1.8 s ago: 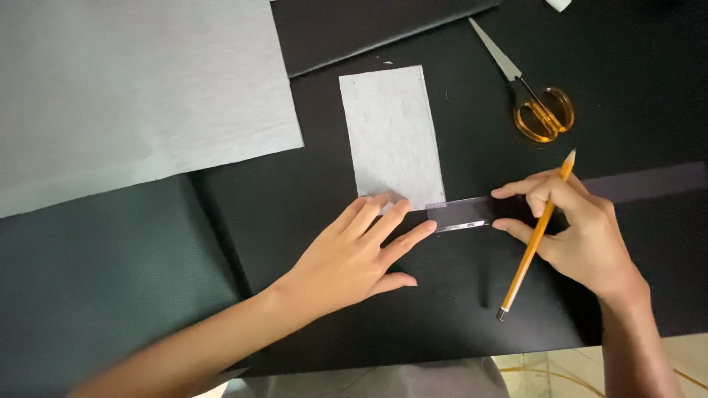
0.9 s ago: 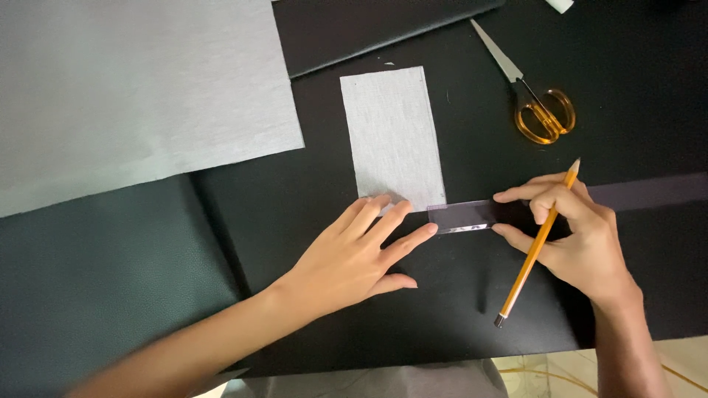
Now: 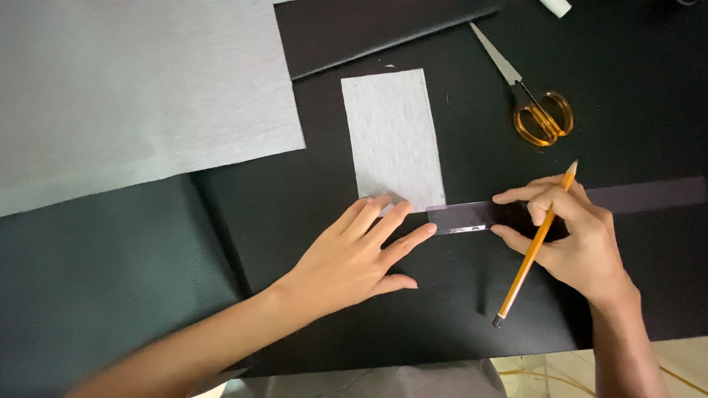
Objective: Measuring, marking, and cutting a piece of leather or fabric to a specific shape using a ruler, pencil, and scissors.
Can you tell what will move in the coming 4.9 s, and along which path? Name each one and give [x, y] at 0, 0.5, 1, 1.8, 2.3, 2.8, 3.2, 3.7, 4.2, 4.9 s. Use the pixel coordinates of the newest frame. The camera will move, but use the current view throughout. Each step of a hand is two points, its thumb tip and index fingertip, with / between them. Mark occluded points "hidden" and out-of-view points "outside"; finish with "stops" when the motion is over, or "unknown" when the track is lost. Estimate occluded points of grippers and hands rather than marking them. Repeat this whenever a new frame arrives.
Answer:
yellow pencil: [535, 244] [535, 244] [537, 244] [564, 213] [562, 188] [556, 191] [555, 190] [557, 190] [558, 192] [561, 198]
left hand: [414, 287]/[433, 225] [415, 286]/[432, 225] [414, 287]/[433, 225] [417, 289]/[432, 224] [419, 289]/[432, 224] [423, 298]/[432, 223] [429, 296]/[429, 227] [428, 287]/[429, 226] stops
right hand: [496, 228]/[546, 232] [496, 229]/[546, 233] [493, 233]/[542, 230] [445, 182]/[470, 182] [447, 182]/[478, 207] [443, 181]/[472, 206] [444, 181]/[474, 206] [445, 181]/[473, 205] [445, 182]/[475, 206] [444, 175]/[470, 183]

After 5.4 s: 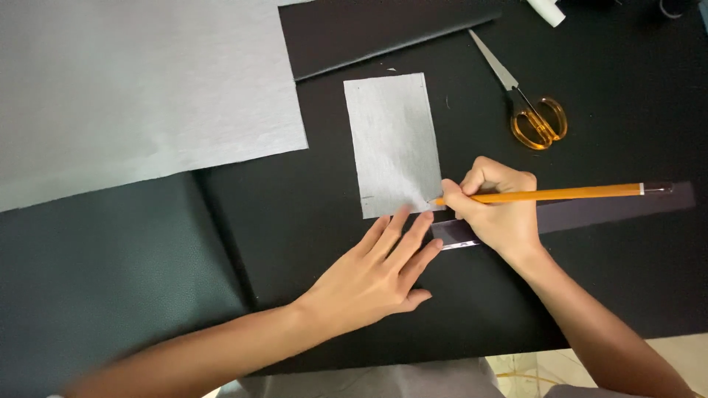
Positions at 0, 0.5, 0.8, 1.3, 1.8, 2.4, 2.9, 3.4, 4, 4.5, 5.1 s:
yellow pencil: [552, 195] [550, 194] [550, 194] [549, 193] [549, 192] [549, 194] [548, 193] [548, 196] [549, 194] [548, 194] [598, 207]
left hand: [429, 292]/[435, 240] [428, 291]/[438, 241] [428, 291]/[435, 242] [427, 291]/[434, 242] [428, 291]/[434, 241] [426, 290]/[434, 238] [426, 290]/[434, 239] [427, 289]/[434, 239] [426, 289]/[435, 239] [427, 290]/[434, 240] [415, 255]/[431, 229]
right hand: [445, 180]/[469, 205] [444, 180]/[468, 205] [444, 179]/[471, 202] [444, 184]/[474, 208] [444, 178]/[468, 202] [442, 182]/[471, 206] [443, 179]/[468, 203] [443, 182]/[469, 206] [445, 182]/[470, 206] [444, 178]/[466, 203] [510, 137]/[528, 156]

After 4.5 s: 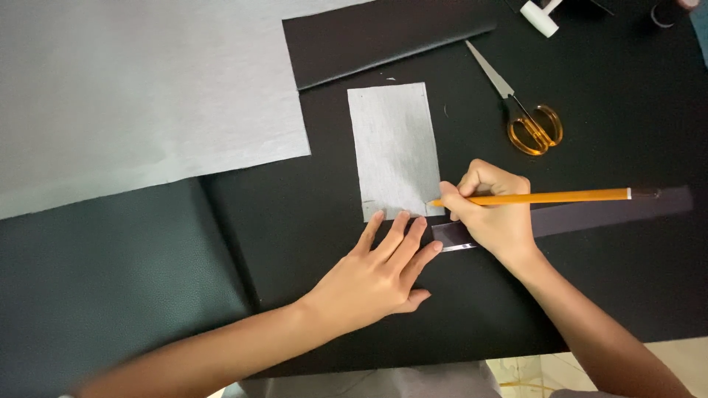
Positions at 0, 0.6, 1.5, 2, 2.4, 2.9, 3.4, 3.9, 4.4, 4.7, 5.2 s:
small white rectangular fabric piece: [395, 151] [395, 151] [386, 144] [400, 156] [391, 189] [383, 187] stops
translucent purple ruler: [563, 219] [563, 219] [563, 219] [566, 240] [570, 241] [562, 231] [567, 234] [553, 241] [551, 229] [557, 220] [561, 218]
yellow pencil: [544, 198] [593, 210] [572, 268] [566, 271] [569, 269] [569, 268] [529, 259] [519, 258] [533, 265] [541, 271] [544, 266]
left hand: [428, 293]/[435, 244] [416, 259]/[431, 233] [352, 229]/[356, 232] [373, 232]/[381, 166] [313, 228]/[370, 174] [319, 228]/[351, 175] [312, 225]/[339, 193] [376, 262]/[376, 220] [398, 280]/[415, 237] [415, 303]/[430, 259] [429, 313]/[438, 270]
right hand: [443, 183]/[465, 207] [507, 143]/[524, 161] [512, 254]/[537, 234] [528, 265]/[539, 244] [525, 268]/[555, 240] [516, 242]/[555, 240] [496, 246]/[539, 252] [478, 254]/[528, 247] [498, 243]/[528, 250] [510, 235]/[533, 250] [507, 237]/[526, 243]

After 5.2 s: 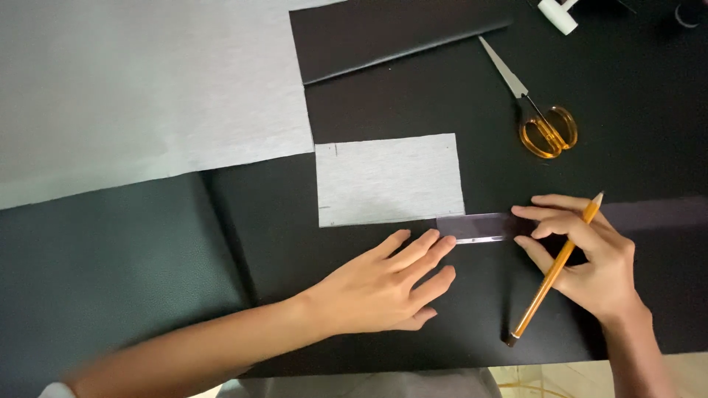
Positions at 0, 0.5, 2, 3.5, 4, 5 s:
yellow pencil: [555, 269] [557, 269] [564, 263] [613, 243] [574, 204] [586, 212]
left hand: [434, 313]/[445, 270] [432, 309]/[445, 266] [432, 320]/[454, 266] [431, 319]/[437, 265] [431, 320]/[434, 264] [432, 322]/[425, 268]
right hand: [517, 238]/[537, 245] [518, 234]/[538, 243] [525, 232]/[546, 233] [535, 209]/[525, 191] [463, 187]/[485, 221] [473, 181]/[487, 216]

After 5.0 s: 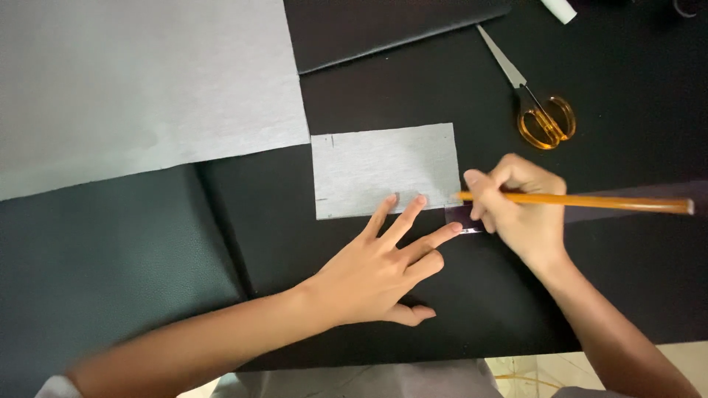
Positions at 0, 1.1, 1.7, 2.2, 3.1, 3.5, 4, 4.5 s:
translucent purple ruler: [584, 207] [591, 245] [592, 249] [580, 234] [579, 210] stops
yellow pencil: [586, 201] [598, 278] [598, 278] [588, 274] [577, 263] stops
left hand: [431, 314]/[424, 260] [444, 367]/[414, 334] [442, 358]/[404, 340] [436, 290]/[427, 294] [436, 293]/[435, 261] [433, 294]/[424, 269] [436, 300]/[443, 258] [435, 301]/[444, 256]
right hand: [472, 171]/[486, 207] [543, 263]/[564, 246] [541, 264]/[570, 247] [529, 248]/[566, 246] [516, 239]/[554, 233] [518, 231]/[552, 234] [523, 226]/[558, 234] [524, 226]/[559, 233]

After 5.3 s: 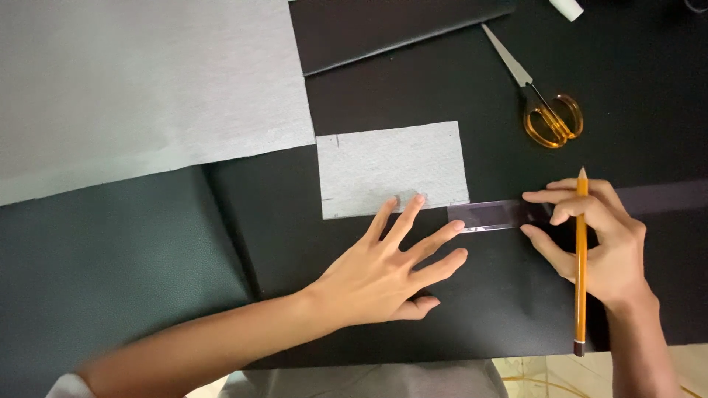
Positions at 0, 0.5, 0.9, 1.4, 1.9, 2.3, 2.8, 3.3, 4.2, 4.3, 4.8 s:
small white rectangular fabric piece: [392, 170] [392, 170] [392, 170] [392, 171] [393, 175] [395, 190] [377, 151] [360, 129] [359, 139] stops
translucent purple ruler: [587, 207] [591, 208] [592, 216] [596, 265] [567, 255] [571, 231] [569, 233] [553, 198] [540, 189] stops
yellow pencil: [581, 261] [580, 259] [573, 252] [584, 263] [570, 275] [587, 260] [552, 247] [515, 224] [490, 230] [489, 233] [482, 238]
left hand: [436, 303]/[462, 254] [436, 299]/[471, 255] [314, 145]/[329, 143] [328, 209]/[365, 192] [380, 195]/[375, 121] [355, 168]/[353, 178] [342, 154]/[320, 139] [384, 206]/[393, 184] [360, 208]/[374, 187] [361, 207]/[359, 206] [352, 206]/[378, 207]
right hand: [524, 228]/[556, 228] [530, 230]/[568, 232] [524, 237]/[533, 216] [520, 243]/[569, 234] [510, 235]/[554, 241] [518, 213]/[565, 224] [490, 218]/[534, 216] [461, 211]/[495, 198] [455, 219]/[490, 211] [451, 219]/[490, 213] [451, 218]/[476, 210]

